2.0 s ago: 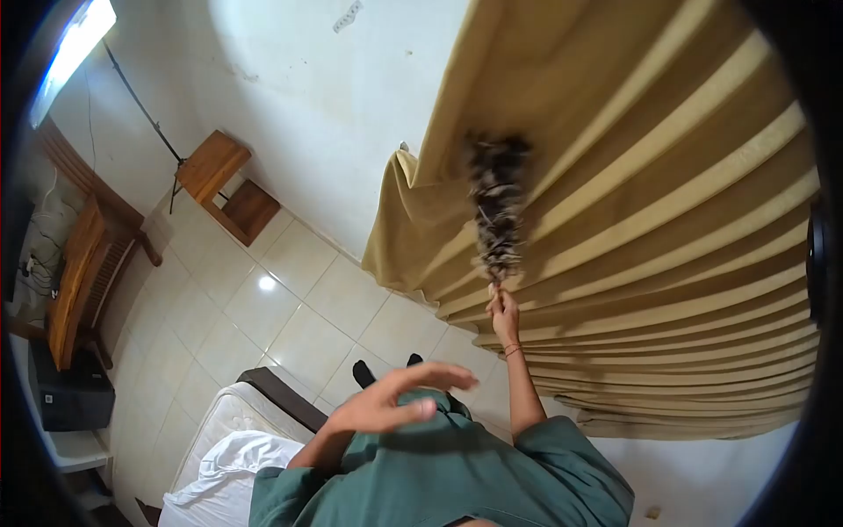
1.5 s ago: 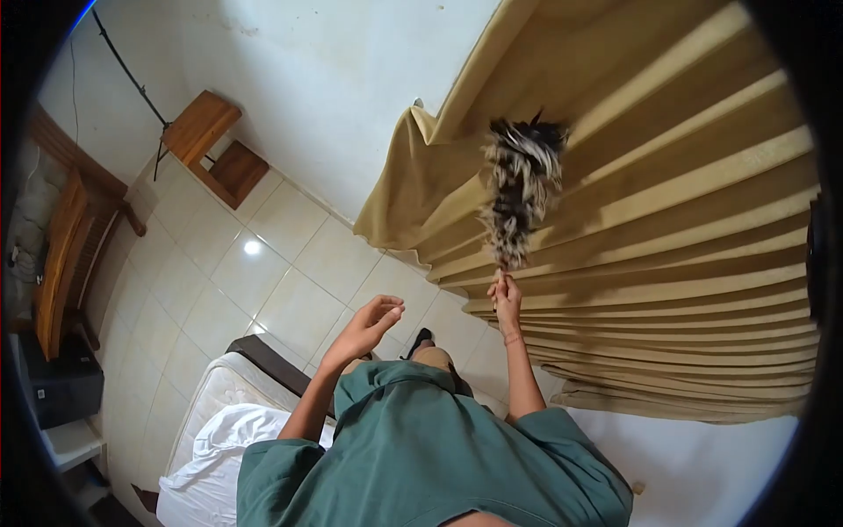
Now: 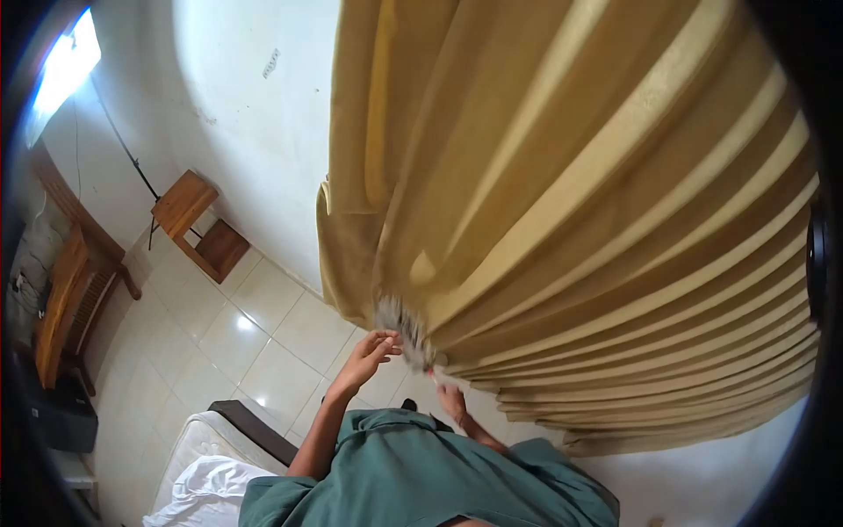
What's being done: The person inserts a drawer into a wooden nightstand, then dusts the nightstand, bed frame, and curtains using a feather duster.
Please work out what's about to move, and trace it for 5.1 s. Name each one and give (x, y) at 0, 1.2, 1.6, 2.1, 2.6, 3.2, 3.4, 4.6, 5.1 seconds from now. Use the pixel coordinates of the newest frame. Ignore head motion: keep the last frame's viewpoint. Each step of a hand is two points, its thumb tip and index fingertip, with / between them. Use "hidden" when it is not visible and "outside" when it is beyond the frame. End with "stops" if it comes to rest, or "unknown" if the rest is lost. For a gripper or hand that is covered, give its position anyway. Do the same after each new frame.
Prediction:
feather duster: (412, 343) (456, 214) (537, 80) hidden hidden hidden hidden hidden (509, 120)
gold pleated curtain: (580, 237) (580, 237) (580, 237) (580, 237) (580, 237) (580, 237) (580, 237) (669, 155) (644, 169)
left hand: (390, 341)/(398, 337) (419, 302)/(419, 294) (441, 239)/(431, 212) (461, 213)/(437, 179) (453, 218)/(433, 182) (447, 209)/(427, 178) (447, 166)/(425, 141) (419, 194)/(418, 201) (406, 197)/(408, 209)
right hand: (438, 386)/(441, 390) (447, 316)/(436, 321) (479, 242)/(470, 224) outside unknown

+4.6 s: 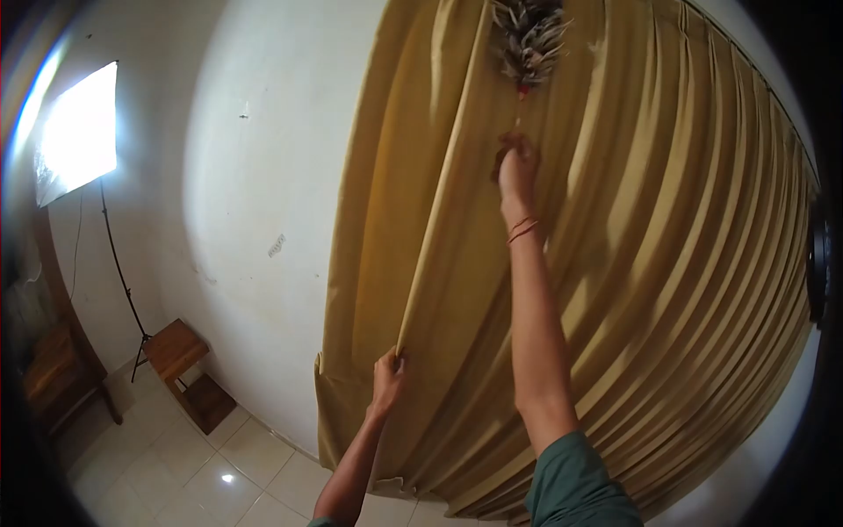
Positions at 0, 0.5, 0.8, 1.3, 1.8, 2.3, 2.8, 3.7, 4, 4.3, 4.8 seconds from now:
feather duster: (527, 53) (460, 286) (505, 138) (430, 337) (464, 229) (490, 171) (537, 41) (524, 83) (439, 344) (478, 299) (423, 425)
gold pleated curtain: (580, 270) (574, 285) (570, 279) (566, 289) (572, 287) (584, 268) (607, 256) (577, 289) (539, 302) (519, 331) (481, 356)
left hand: (405, 352)/(405, 357) (396, 356)/(397, 364) (396, 356)/(397, 365) (395, 359)/(396, 368) (400, 357)/(403, 367) (399, 360)/(400, 367) (408, 357)/(408, 351) (404, 365)/(407, 367) (403, 370)/(405, 373) (402, 369)/(401, 375) (401, 375)/(398, 374)
right hand: (512, 139)/(498, 147) (447, 371)/(438, 374) (489, 240)/(476, 258) (428, 410)/(423, 421) (442, 341)/(433, 351) (470, 284)/(457, 285) (524, 137)/(508, 142) (515, 170)/(501, 184) (425, 422)/(420, 416) (461, 383)/(450, 392) (431, 474)/(430, 479)

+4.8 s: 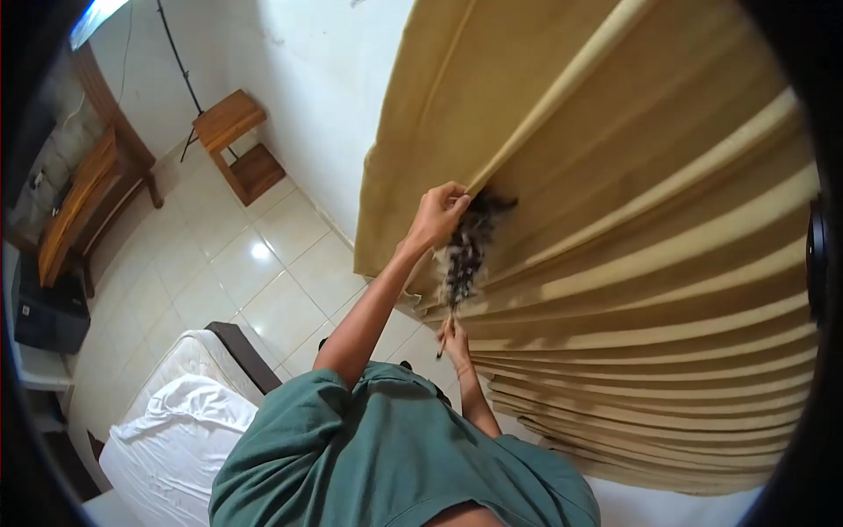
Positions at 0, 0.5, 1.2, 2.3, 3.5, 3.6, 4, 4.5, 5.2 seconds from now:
feather duster: (465, 261) (566, 219) (512, 248) (486, 256) (485, 256) (486, 255) (487, 253) (498, 251) (610, 150)
gold pleated curtain: (599, 250) (601, 269) (624, 265) (606, 230) (609, 229) (611, 228) (613, 232) (615, 276) (591, 278)
left hand: (467, 198)/(464, 195) (461, 212)/(457, 202) (419, 159)/(409, 148) (388, 123)/(387, 119) (389, 122)/(386, 119) (390, 120)/(389, 117) (390, 125)/(397, 120) (370, 133)/(380, 129) (386, 228)/(383, 213)
right hand: (446, 322)/(443, 326) (500, 277)/(492, 279) (476, 317)/(471, 321) (457, 332)/(454, 333) (461, 330)/(458, 331) (462, 330)/(459, 330) (464, 328)/(460, 329) (462, 328)/(456, 329) (541, 234)/(525, 229)

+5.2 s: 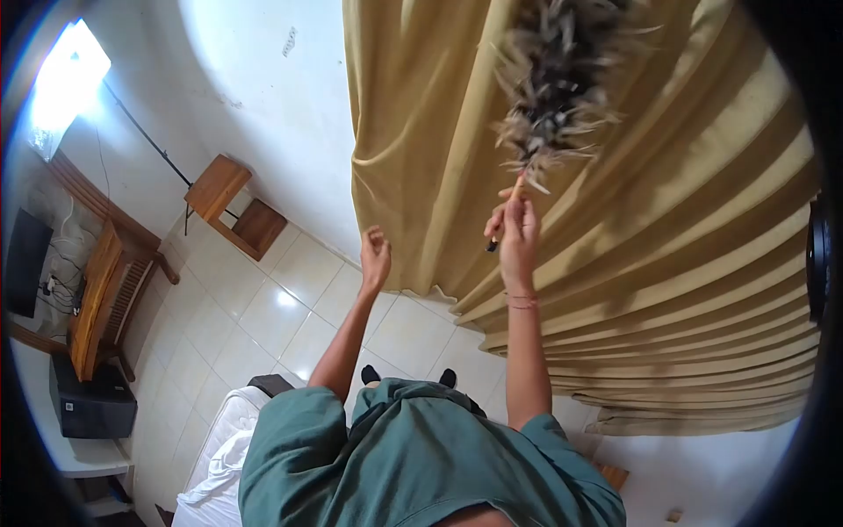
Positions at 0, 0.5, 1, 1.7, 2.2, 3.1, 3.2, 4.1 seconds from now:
feather duster: (553, 99) (459, 348) (491, 226) (512, 237) (448, 341) (449, 370) (451, 370) (448, 356)
gold pleated curtain: (593, 224) (593, 224) (593, 224) (593, 224) (593, 224) (593, 251) (592, 248) (583, 251)
left hand: (385, 241)/(378, 229) (364, 314)/(356, 304) (404, 307)/(399, 297) (390, 318)/(387, 311) (396, 317)/(393, 311) (429, 249)/(430, 255) (422, 248)/(423, 253) (427, 295)/(424, 291)
right hand: (516, 200)/(500, 200) (481, 388)/(482, 394) (480, 306)/(476, 309) (495, 317)/(487, 330) (475, 378)/(478, 387) (466, 385)/(472, 390) (472, 396)/(478, 401) (482, 389)/(483, 400)

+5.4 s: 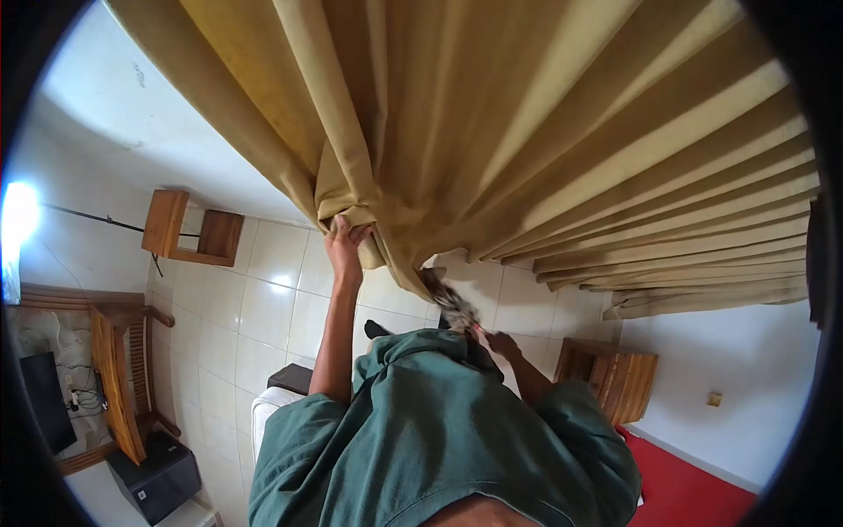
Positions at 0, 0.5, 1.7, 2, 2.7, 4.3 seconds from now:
feather duster: (457, 308) (400, 262) outside (426, 149) hidden (450, 164)
gold pleated curtain: (520, 145) (524, 113) (577, 5) outside (611, 39) (611, 39)
left hand: (338, 215)/(353, 213) (335, 236)/(342, 233) (346, 236)/(351, 238) (355, 221)/(355, 222) (365, 237)/(361, 228) (370, 224)/(370, 218)
right hand: (480, 342)/(483, 332) (461, 311)/(466, 320) (472, 140)/(451, 152) (425, 249)/(422, 254) unknown

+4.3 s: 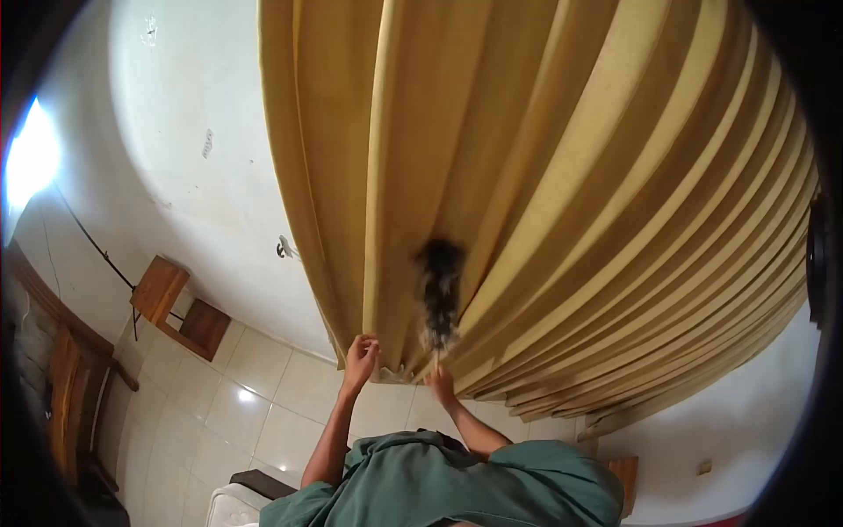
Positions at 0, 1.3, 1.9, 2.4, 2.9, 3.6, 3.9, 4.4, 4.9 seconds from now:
feather duster: (440, 303) (490, 232) (491, 238) (425, 407) (416, 381) (415, 365) (423, 339) (416, 357) (418, 359)
gold pleated curtain: (547, 217) (547, 217) (541, 266) (521, 269) (536, 276) (527, 263) (526, 251) (527, 237) (519, 235)
left hand: (377, 342)/(376, 337) (425, 297)/(406, 280) (424, 280)/(422, 284) (411, 305)/(411, 308) (410, 311)/(409, 314) (396, 311)/(394, 315) (392, 312)/(391, 315) (390, 313)/(387, 317) (386, 310)/(383, 316)
right hand: (432, 367)/(433, 372) (459, 329)/(455, 337) (471, 331)/(465, 338) (445, 430)/(446, 437) (442, 422)/(443, 425) (444, 410)/(447, 424) (452, 400)/(448, 417) (451, 416)/(445, 430) (454, 418)/(455, 427)

